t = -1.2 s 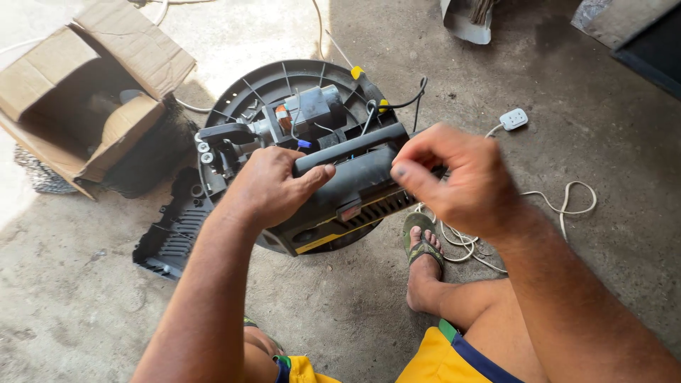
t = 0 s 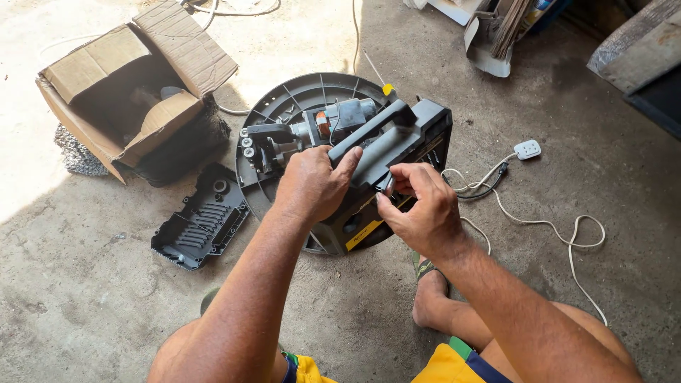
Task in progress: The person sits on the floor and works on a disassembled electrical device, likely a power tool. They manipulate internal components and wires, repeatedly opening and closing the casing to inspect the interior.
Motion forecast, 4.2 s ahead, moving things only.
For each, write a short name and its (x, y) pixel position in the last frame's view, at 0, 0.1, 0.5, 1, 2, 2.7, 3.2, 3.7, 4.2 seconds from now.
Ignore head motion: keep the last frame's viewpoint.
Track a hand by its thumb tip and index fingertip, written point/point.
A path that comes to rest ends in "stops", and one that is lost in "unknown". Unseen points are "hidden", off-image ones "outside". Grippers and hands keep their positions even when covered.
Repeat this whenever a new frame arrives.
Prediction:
black plastic casing half with handle and yellow label: (378, 176) (377, 176) (377, 178) (396, 162) (440, 170) (428, 132) (412, 112) (404, 129) (375, 162)
left hand: (360, 151)/(341, 171) (358, 151)/(338, 169) (355, 152)/(339, 165) (383, 218)/(364, 191) (382, 258)/(389, 209) (400, 220)/(409, 169) (386, 207)/(391, 188) (372, 190)/(375, 170) (370, 158)/(357, 170)
right hand: (383, 195)/(394, 172) (380, 196)/(393, 173) (375, 195)/(390, 174) (407, 208)/(402, 193) (414, 216)/(390, 224) (432, 210)/(428, 197) (421, 191)/(414, 170) (404, 187)/(405, 172) (385, 200)/(384, 185)

